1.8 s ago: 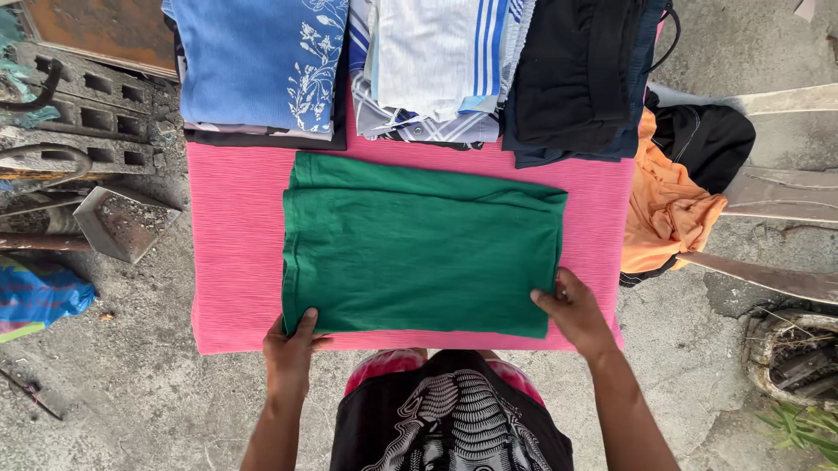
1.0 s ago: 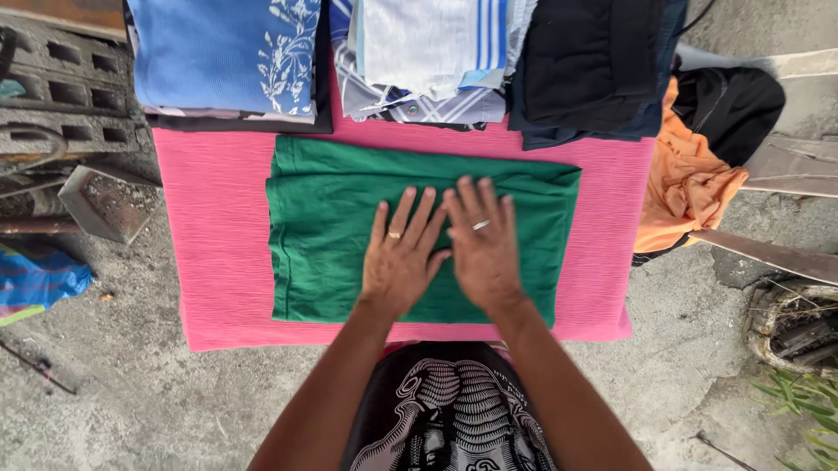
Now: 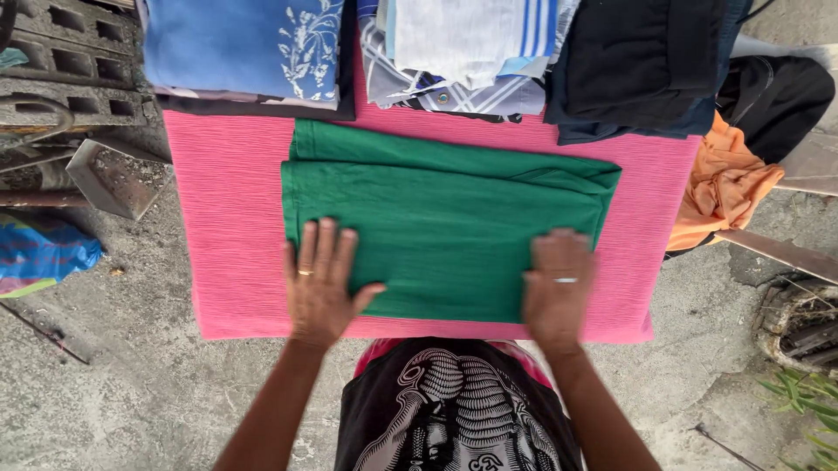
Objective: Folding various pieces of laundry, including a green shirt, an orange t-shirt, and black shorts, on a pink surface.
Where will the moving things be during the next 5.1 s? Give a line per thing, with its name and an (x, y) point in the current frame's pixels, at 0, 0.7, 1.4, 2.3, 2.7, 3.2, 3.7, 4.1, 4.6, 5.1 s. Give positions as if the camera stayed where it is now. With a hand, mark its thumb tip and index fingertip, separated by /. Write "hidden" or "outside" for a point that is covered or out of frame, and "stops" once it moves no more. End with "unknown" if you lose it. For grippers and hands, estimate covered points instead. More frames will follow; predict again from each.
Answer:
green shirt: (443, 229) (420, 241) (428, 259) (334, 242) (358, 238) (358, 238) (367, 235) (361, 238) (352, 271) (243, 136)
left hand: (382, 284)/(350, 231) (489, 204)/(475, 146) (385, 253)/(411, 213) (297, 271)/(308, 246) (287, 276)/(257, 252) (346, 291)/(306, 247) (336, 262)/(283, 245) (316, 274)/(306, 261) (300, 308)/(317, 268) (171, 223)/(161, 130)
right hand: (530, 270)/(538, 239) (540, 272)/(544, 264) (532, 301)/(545, 230) (329, 285)/(336, 232) (357, 287)/(353, 242) (352, 294)/(345, 251) (410, 238)/(462, 200) (421, 253)/(433, 257) (411, 282)/(402, 246) (352, 182)/(352, 108)

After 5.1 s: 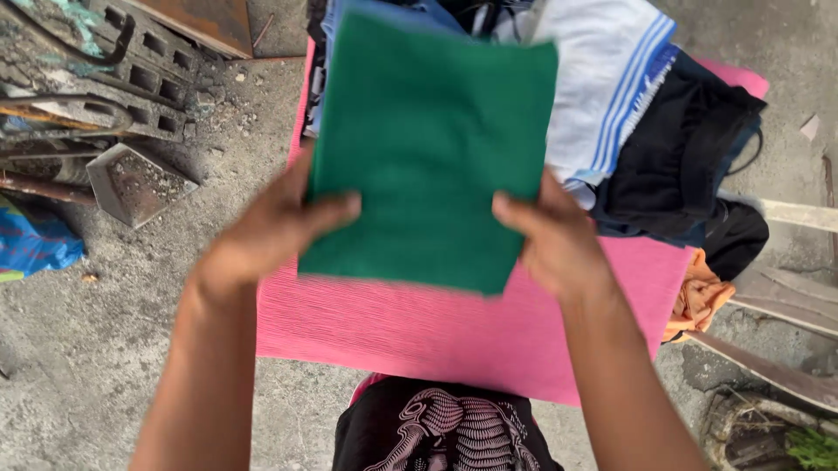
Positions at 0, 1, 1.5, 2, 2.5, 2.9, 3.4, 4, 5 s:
green shirt: (426, 150) (403, 35) (423, 62) stops
orange t-shirt: (698, 296) (698, 296) (698, 296) (698, 296) (698, 296) (698, 296) (698, 296) (715, 251) (655, 288)
left hand: (355, 205)/(357, 134) (324, 82)/(291, 29) (421, 147)/(416, 84) (569, 254)/(574, 203) (643, 296)/(654, 269) (673, 305)/(695, 282) (678, 295)/(694, 275) (678, 297)/(684, 266) (575, 326)/(564, 298)
right hand: (498, 202)/(497, 148) (446, 121)/(446, 125) (440, 141)/(451, 147) (618, 241)/(615, 229) (686, 311)/(678, 303) (637, 318)/(633, 313) (634, 309)/(631, 303) (703, 309)/(695, 299) (655, 381)/(670, 346)

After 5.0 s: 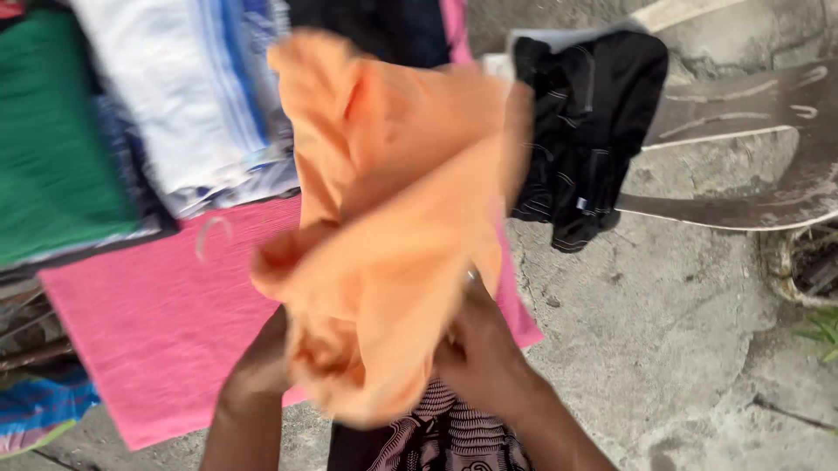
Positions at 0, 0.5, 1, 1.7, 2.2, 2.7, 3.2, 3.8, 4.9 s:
orange t-shirt: (393, 222) (389, 240) (298, 275) (324, 262) (226, 247) (303, 234) (314, 273) (325, 289) (313, 231)
left hand: (349, 296)/(362, 265) (345, 307)/(347, 292) (94, 381)/(100, 353) (257, 316)/(232, 301) (53, 389)/(54, 358) (300, 327)/(278, 307) (255, 303)/(242, 288) (308, 273)/(305, 270) (206, 327)/(200, 321)
right hand: (429, 318)/(425, 277) (427, 284)/(424, 266) (585, 245)/(577, 205) (377, 280)/(373, 231) (425, 305)/(409, 275) (370, 292)/(377, 268) (376, 334)/(375, 329) (330, 383)/(345, 333) (418, 260)/(442, 229)

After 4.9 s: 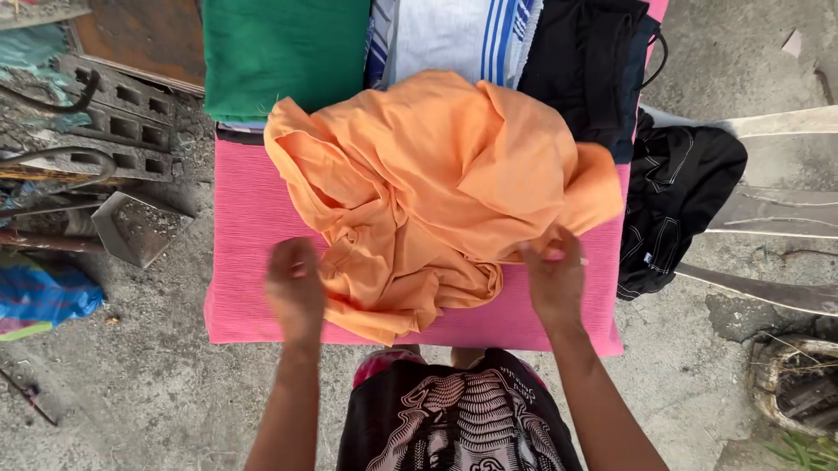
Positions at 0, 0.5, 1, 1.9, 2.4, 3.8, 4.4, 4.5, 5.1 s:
orange t-shirt: (432, 196) (423, 202) (409, 212) (416, 165) (423, 167) (428, 152) (430, 188) (432, 189) (442, 192)
left hand: (310, 249)/(304, 242) (246, 254)/(244, 254) (303, 242)/(230, 257) (302, 200)/(273, 179) (332, 295)/(317, 263) (153, 222)/(148, 216) (274, 294)/(249, 293) (265, 294)/(248, 284) (277, 315)/(271, 303)
right hand: (525, 249)/(552, 229) (565, 257)/(572, 255) (531, 231)/(543, 226) (592, 219)/(597, 206) (575, 277)/(577, 281) (821, 208)/(775, 182) (594, 295)/(594, 295) (599, 296)/(598, 296) (632, 288)/(626, 300)

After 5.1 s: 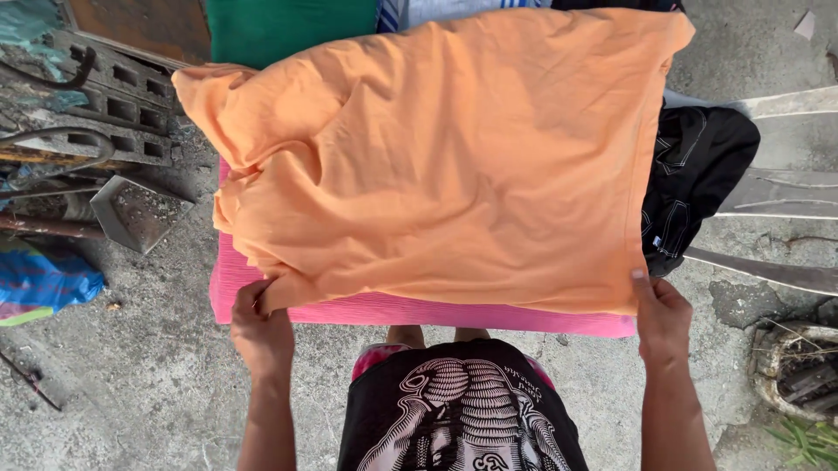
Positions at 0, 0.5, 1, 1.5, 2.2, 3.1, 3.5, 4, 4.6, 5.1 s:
orange t-shirt: (445, 170) (449, 172) (439, 172) (436, 177) (419, 178) (427, 169) (418, 185) (413, 191) (407, 184) (406, 174)
left hand: (274, 294)/(268, 282) (313, 336)/(327, 325) (252, 212)/(239, 220) (235, 204)/(260, 195) (137, 233)/(167, 208) (215, 258)/(219, 261) (248, 267)/(220, 270) (449, 322)/(446, 295) (437, 286)/(433, 285) (438, 271)/(424, 260)
right hand: (639, 272)/(632, 284) (619, 277)/(626, 282) (489, 254)/(503, 220) (472, 269)/(481, 232) (475, 275)/(485, 238) (517, 298)/(519, 288) (514, 317)/(516, 314) (559, 279)/(569, 262) (616, 293)/(626, 296) (643, 248)/(639, 241)

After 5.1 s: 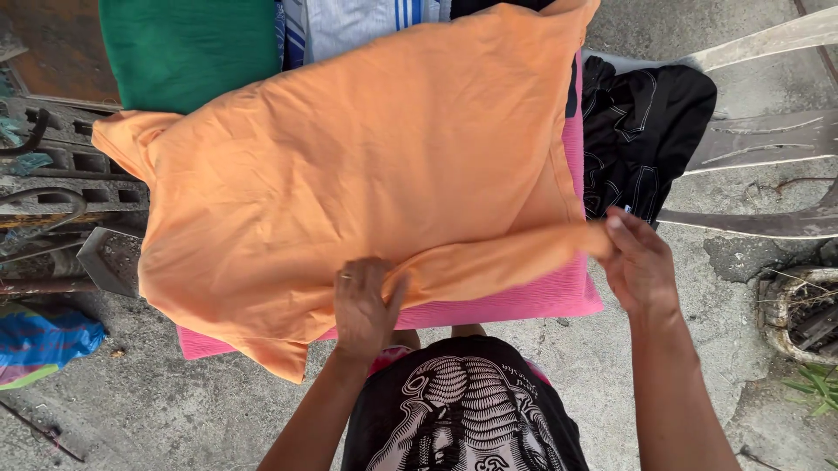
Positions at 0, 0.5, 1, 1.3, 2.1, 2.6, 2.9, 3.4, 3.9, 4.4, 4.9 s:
orange t-shirt: (360, 183) (378, 196) (375, 192) (383, 213) (375, 204) (375, 212) (378, 203) (375, 173) (383, 192) (390, 158) (399, 181)
left hand: (402, 276)/(387, 268) (334, 333)/(342, 315) (315, 330)/(327, 318) (330, 339)/(337, 323) (339, 91)/(341, 78) (347, 156)/(329, 120) (315, 140)/(309, 126) (260, 60)/(252, 52) (287, 128)/(285, 125) (275, 32)/(263, 32) (343, 121)/(332, 115)
right hand: (608, 225)/(605, 218) (602, 297)/(600, 283) (600, 304)/(591, 296) (585, 323)/(594, 322) (542, 75)/(555, 45) (534, 124)/(560, 107) (567, 95)/(580, 93) (641, 3)/(631, 12) (609, 80)/(609, 89) (655, 6)/outside (650, 7)/outside

